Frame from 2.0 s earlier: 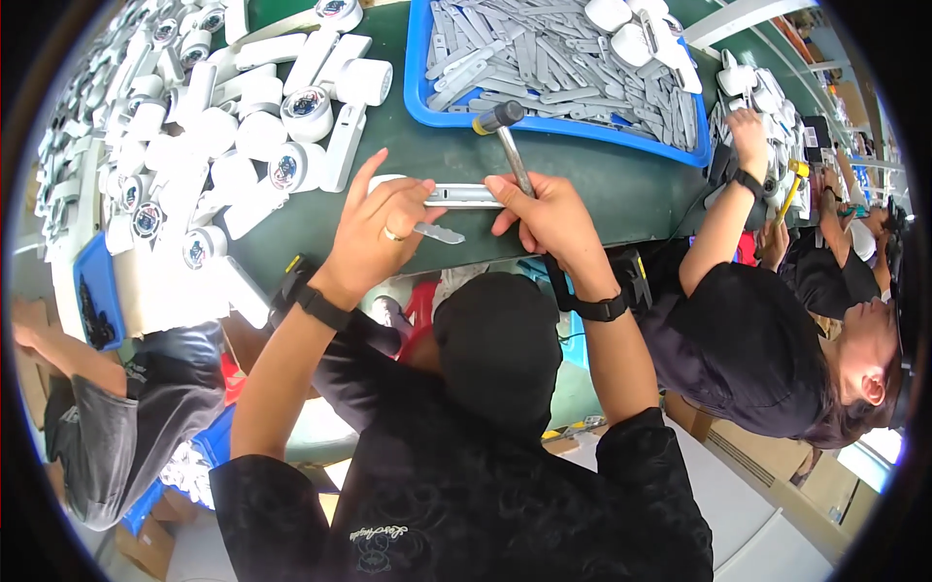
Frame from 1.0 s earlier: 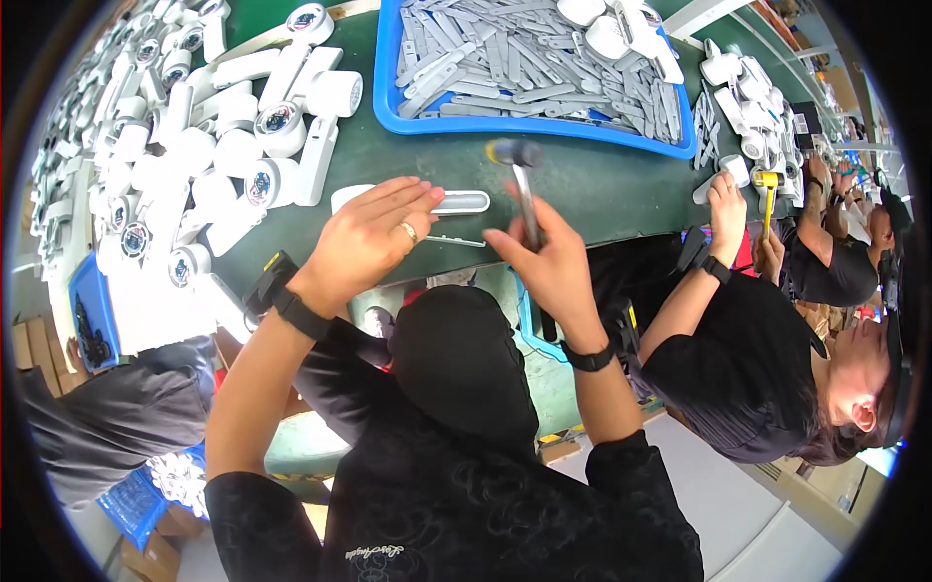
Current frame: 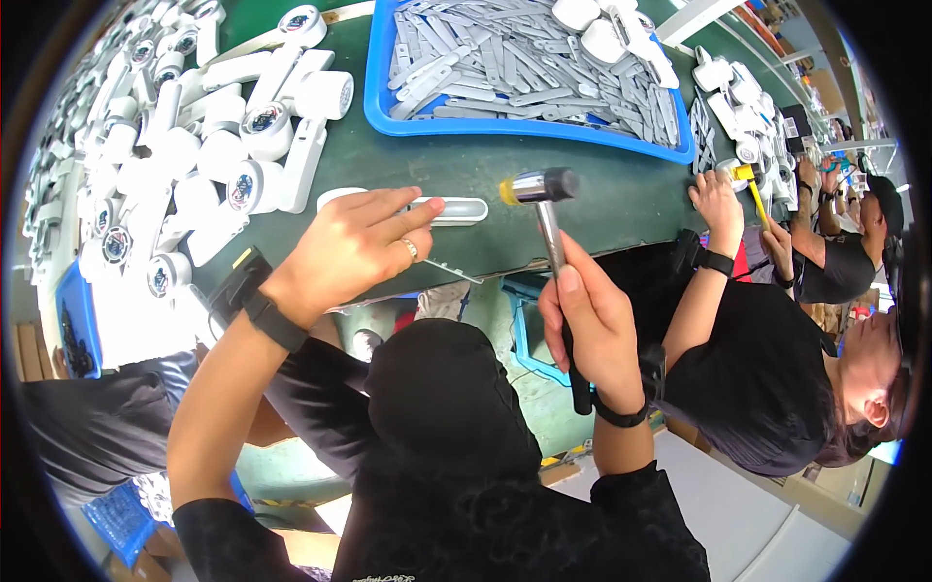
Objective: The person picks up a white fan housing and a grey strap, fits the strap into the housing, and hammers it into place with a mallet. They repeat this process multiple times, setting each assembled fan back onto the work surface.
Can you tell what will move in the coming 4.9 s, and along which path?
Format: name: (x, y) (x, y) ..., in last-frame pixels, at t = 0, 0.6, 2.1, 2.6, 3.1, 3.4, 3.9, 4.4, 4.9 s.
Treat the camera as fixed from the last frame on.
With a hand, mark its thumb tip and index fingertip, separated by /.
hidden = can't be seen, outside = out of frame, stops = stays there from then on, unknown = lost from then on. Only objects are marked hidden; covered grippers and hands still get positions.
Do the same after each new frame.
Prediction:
mallet with black and yellow head: (558, 269) (530, 228) (469, 242) (450, 231) (419, 249) (409, 256) (468, 241) (493, 251) (473, 228)
white fan housing: (408, 211) (403, 210) (383, 201) (386, 197) (388, 195) (394, 200) (390, 191) (451, 207) (387, 197)
grey plastic strap: (454, 211) (451, 210) (364, 206) (365, 202) (355, 209) (363, 215) (365, 207) hidden hidden
grey plastic strap: (451, 269) (436, 268) (366, 256) (368, 256) (335, 214) (328, 191) (327, 190) (375, 218) (268, 241)
left hand: (414, 238)/(407, 237) (417, 231)/(414, 225) (339, 247)/(343, 224) (337, 248)/(340, 230) (357, 243)/(327, 234) (362, 235)/(322, 217) (363, 231)/(322, 223) (418, 245)/(396, 263) (277, 254)/(306, 277)
right hand: (564, 274)/(544, 231) (490, 245)/(505, 194) (464, 247)/(449, 192) (450, 248)/(438, 186) (428, 271)/(411, 201) (413, 271)/(393, 205) (439, 256)/(439, 219) (457, 261)/(468, 265) (479, 225)/(443, 184)

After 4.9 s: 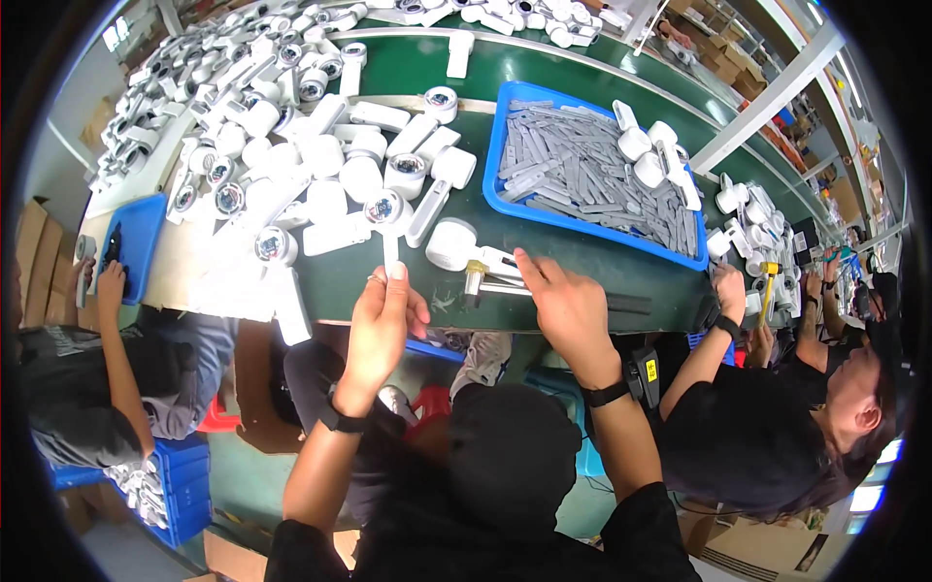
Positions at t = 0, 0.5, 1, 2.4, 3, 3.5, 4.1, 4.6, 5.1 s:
mallet with black and yellow head: (539, 294) (566, 291) (609, 293) (567, 277) (557, 282) (594, 323) (610, 309) (546, 280) (559, 288)
grey plastic strap: (390, 255) (480, 296) (542, 277) (506, 276) (510, 275) (519, 273) (523, 273) (515, 279) (518, 279)
left hand: (397, 265)/(407, 294) (470, 310)/(474, 329) (478, 271)/(477, 235) (484, 282)/(481, 259) (484, 284)/(503, 266) (490, 285)/(505, 265) (493, 279)/(508, 264) (492, 282)/(505, 266) (491, 282)/(504, 271)
right hand: (543, 293)/(524, 256) (517, 301)/(511, 264) (576, 282)/(570, 287) (533, 274)/(521, 273) (529, 272)/(517, 272) (594, 330)/(585, 296) (586, 316)/(594, 275) (518, 295)/(532, 280) (541, 296)/(547, 276)

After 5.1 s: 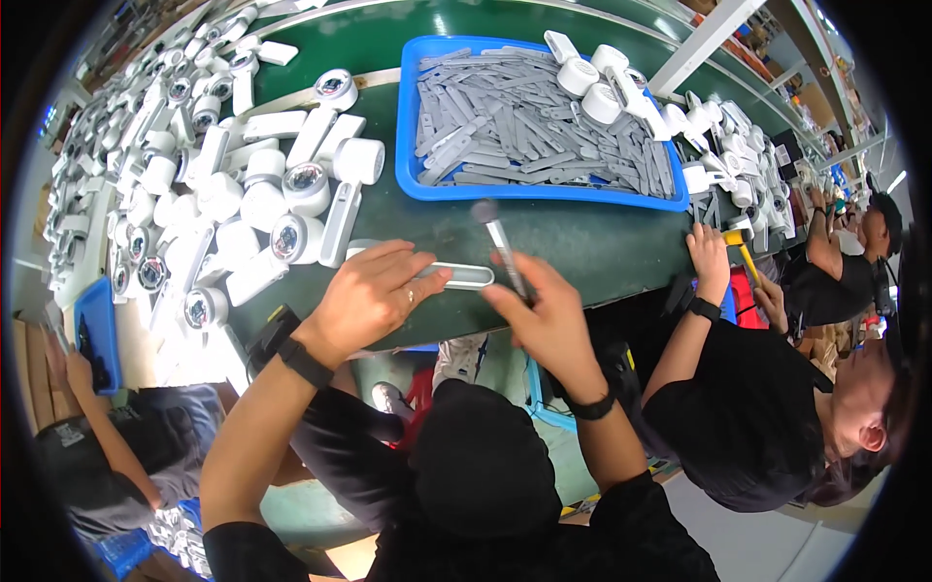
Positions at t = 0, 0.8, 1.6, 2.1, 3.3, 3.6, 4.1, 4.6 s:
mallet with black and yellow head: (513, 274) (541, 321) (520, 307) (452, 292) (552, 251) (526, 252) (516, 265) (543, 266)
white fan housing: (425, 271) (423, 269) (402, 269) (409, 248) (414, 247) (401, 252) (142, 128) (140, 103)
grey plastic strap: (460, 275) (460, 272) (390, 291) (387, 263) (395, 259) (375, 262) hidden hidden
left hand: (431, 285)/(442, 270) (436, 286)/(442, 272) (389, 329)/(375, 292) (375, 294)/(372, 270) (378, 293)/(375, 270) (366, 298)/(357, 275) (122, 161)/(115, 154) (133, 135)/(123, 133)
right hand: (492, 288)/(496, 262) (542, 328)/(517, 305) (531, 316)/(502, 291) (450, 300)/(432, 275) (515, 260)/(504, 233) (505, 259)/(492, 244) (499, 276)/(489, 262) (516, 276)/(504, 268)

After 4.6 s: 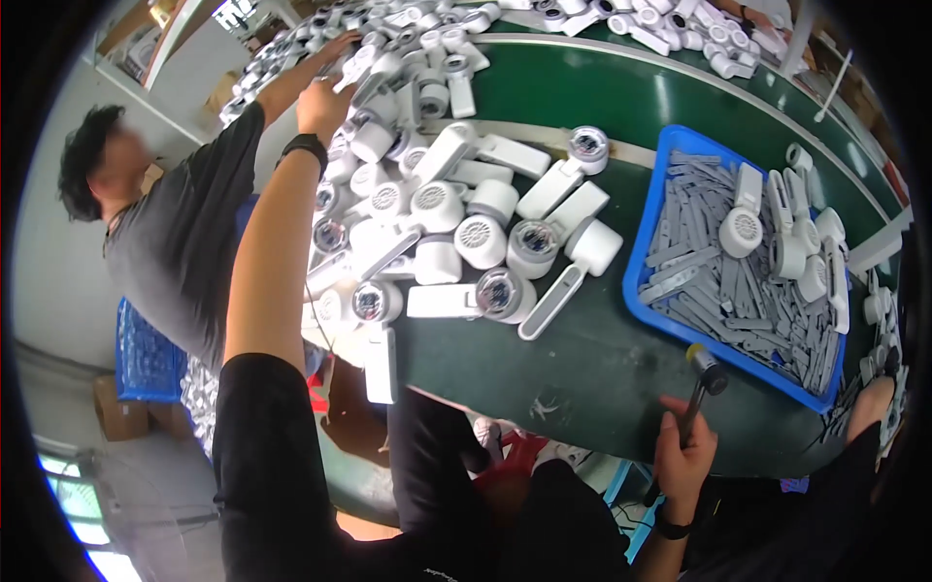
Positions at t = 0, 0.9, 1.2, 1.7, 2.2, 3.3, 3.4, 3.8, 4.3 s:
mallet with black and yellow head: (690, 415) (680, 401) (676, 400) (677, 425) (663, 406) (667, 431) (652, 435) (660, 398) (661, 393)
white fan housing: (379, 336) (329, 323) hidden hidden hidden hidden hidden hidden hidden
white fan housing: hidden hidden hidden hidden hidden (586, 349) (581, 355) (591, 385) (597, 382)
left hand: (347, 94)/(335, 86) (317, 364)/(306, 335) (329, 121)/(319, 106) (373, 80)/(370, 69) (568, 170)/(581, 141) (600, 354)/(600, 347) (595, 361)/(597, 356) (575, 422)/(566, 408) (612, 402)/(612, 391)
right hand: (665, 413)/(659, 400) (661, 403)/(657, 388) (656, 404)/(653, 390) (653, 428)/(649, 414) (647, 410)/(644, 394) (648, 430)/(667, 394) (639, 436)/(660, 398) (626, 414)/(638, 385) (630, 415)/(636, 389)

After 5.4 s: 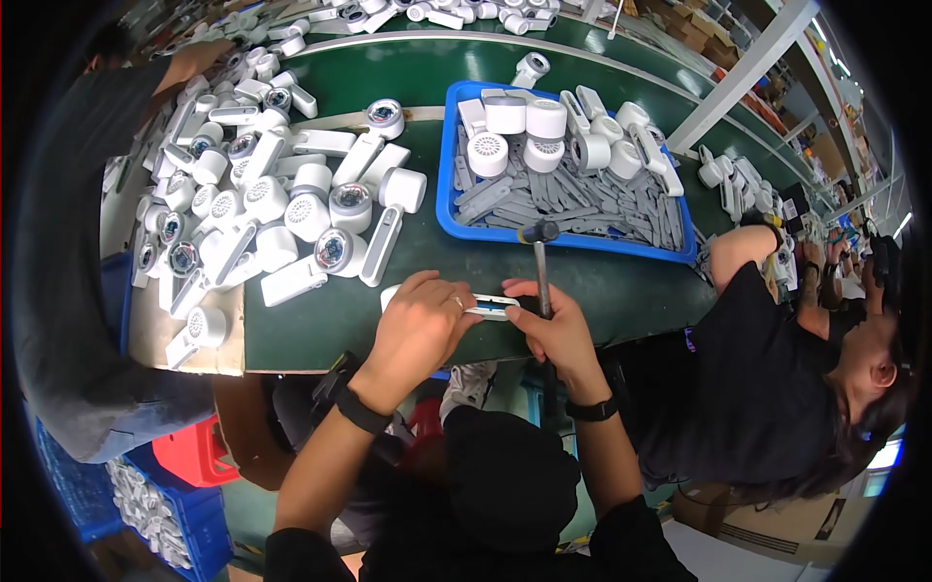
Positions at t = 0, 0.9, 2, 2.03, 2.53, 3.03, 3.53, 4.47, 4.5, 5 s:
mallet with black and yellow head: (543, 298) (504, 315) (570, 288) (569, 286) (574, 286) (578, 284) (586, 285) (583, 286) (579, 290) (618, 303)
grey plastic strap: hidden hidden hidden hidden (500, 154) (469, 140) (441, 179) (543, 223) (544, 236) (545, 270)
grey plastic strap: hidden hidden hidden hidden hidden hidden hidden (507, 246) (506, 264) (472, 304)
left hand: (475, 318)/(468, 303) (474, 314)/(470, 302) (481, 206)/(477, 185) (480, 206)/(476, 186) (504, 168)/(499, 168) (465, 135)/(492, 155) (450, 182)/(442, 176) (537, 243)/(529, 235) (544, 263)/(537, 252) (517, 293)/(509, 274)
right hand: (512, 310)/(509, 295) (519, 327)/(504, 302) (548, 288)/(539, 284) (547, 288)/(538, 285) (551, 289)/(543, 285) (557, 276)/(544, 269) (566, 273)/(551, 270) (566, 277)/(549, 263) (563, 278)/(545, 261) (578, 294)/(568, 301)

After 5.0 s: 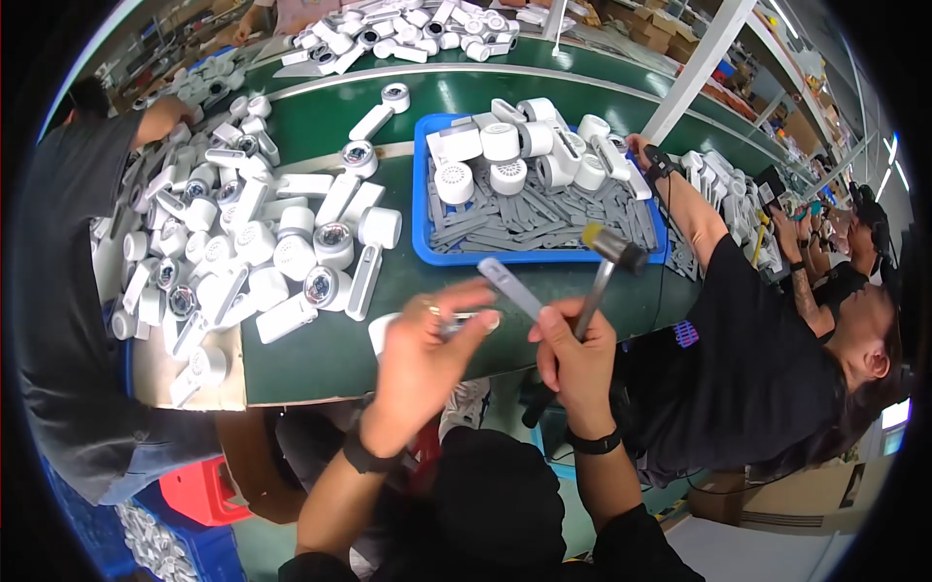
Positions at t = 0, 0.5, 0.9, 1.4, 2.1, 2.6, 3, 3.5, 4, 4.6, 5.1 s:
mallet with black and yellow head: (587, 313) (524, 312) (514, 315) (507, 317) (510, 318) (508, 322) (512, 324) (528, 360) (528, 362) (499, 362) (492, 354)
grey plastic strap: (514, 291) (462, 326) (458, 329) (459, 329) (462, 331) (466, 332) (466, 331) (475, 329) (474, 329) (459, 328) (457, 326)
grey plastic strap: (449, 329) (412, 347) (413, 349) (422, 364) (424, 346) (435, 359) (433, 363) (435, 360) (435, 357) (431, 326) (429, 323)
left hand: (488, 315)/(480, 297) (431, 344)/(422, 321) (430, 344)/(423, 319) (432, 347)/(431, 319) (442, 347)/(450, 317) (450, 346)/(464, 330) (441, 345)/(459, 328) (440, 344)/(461, 326) (443, 343)/(461, 328) (436, 343)/(434, 318) (436, 343)/(434, 319)
right hand: (548, 310)/(540, 317) (498, 320)/(495, 319) (490, 328)/(481, 320) (488, 332)/(481, 326) (485, 321)/(475, 326) (482, 321)/(472, 328) (491, 321)/(481, 317) (536, 362)/(519, 339) (526, 367)/(516, 335) (503, 365)/(488, 337) (501, 359)/(482, 341)

